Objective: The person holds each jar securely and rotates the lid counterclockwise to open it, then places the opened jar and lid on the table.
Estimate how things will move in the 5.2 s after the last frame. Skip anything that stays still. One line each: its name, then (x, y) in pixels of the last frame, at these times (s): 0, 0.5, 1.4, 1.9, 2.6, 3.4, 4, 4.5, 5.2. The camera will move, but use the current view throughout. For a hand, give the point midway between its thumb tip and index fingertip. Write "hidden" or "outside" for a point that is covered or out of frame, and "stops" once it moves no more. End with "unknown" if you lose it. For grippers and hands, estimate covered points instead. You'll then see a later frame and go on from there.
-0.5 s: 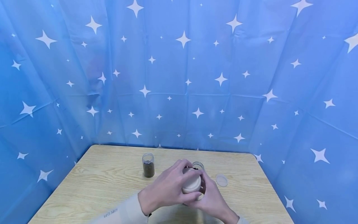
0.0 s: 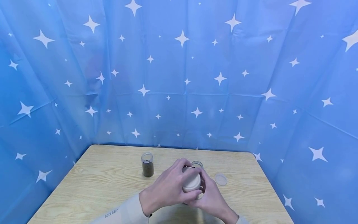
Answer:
beige round jar lid: (190, 180) (189, 181) (187, 184) (187, 185) (188, 183) (188, 182) (189, 180) (187, 179) (179, 172)
left hand: (206, 182) (206, 183) (199, 192) (200, 191) (203, 187) (202, 185) (203, 183) (202, 182) (192, 173)

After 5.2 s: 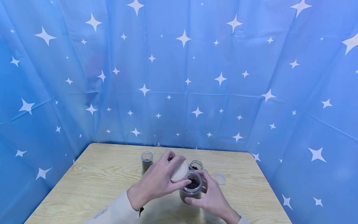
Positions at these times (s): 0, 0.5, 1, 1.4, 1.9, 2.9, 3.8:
beige round jar lid: (179, 171) (173, 170) (172, 172) (170, 180) (169, 187) (168, 191) (167, 191)
left hand: (193, 172) (186, 169) (183, 172) (181, 178) (179, 189) (178, 196) (180, 189)

